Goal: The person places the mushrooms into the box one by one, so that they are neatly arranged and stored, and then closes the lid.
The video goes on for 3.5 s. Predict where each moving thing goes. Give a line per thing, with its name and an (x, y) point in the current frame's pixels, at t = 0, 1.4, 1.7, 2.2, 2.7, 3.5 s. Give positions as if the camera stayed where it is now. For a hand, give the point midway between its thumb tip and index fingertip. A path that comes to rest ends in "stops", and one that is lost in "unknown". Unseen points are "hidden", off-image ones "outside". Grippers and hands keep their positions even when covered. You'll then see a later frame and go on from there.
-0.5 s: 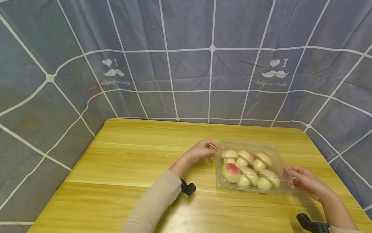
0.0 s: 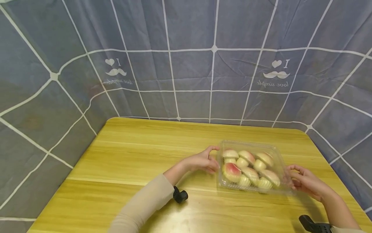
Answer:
left hand: (218, 158) (219, 168) stops
right hand: (285, 171) (289, 180) stops

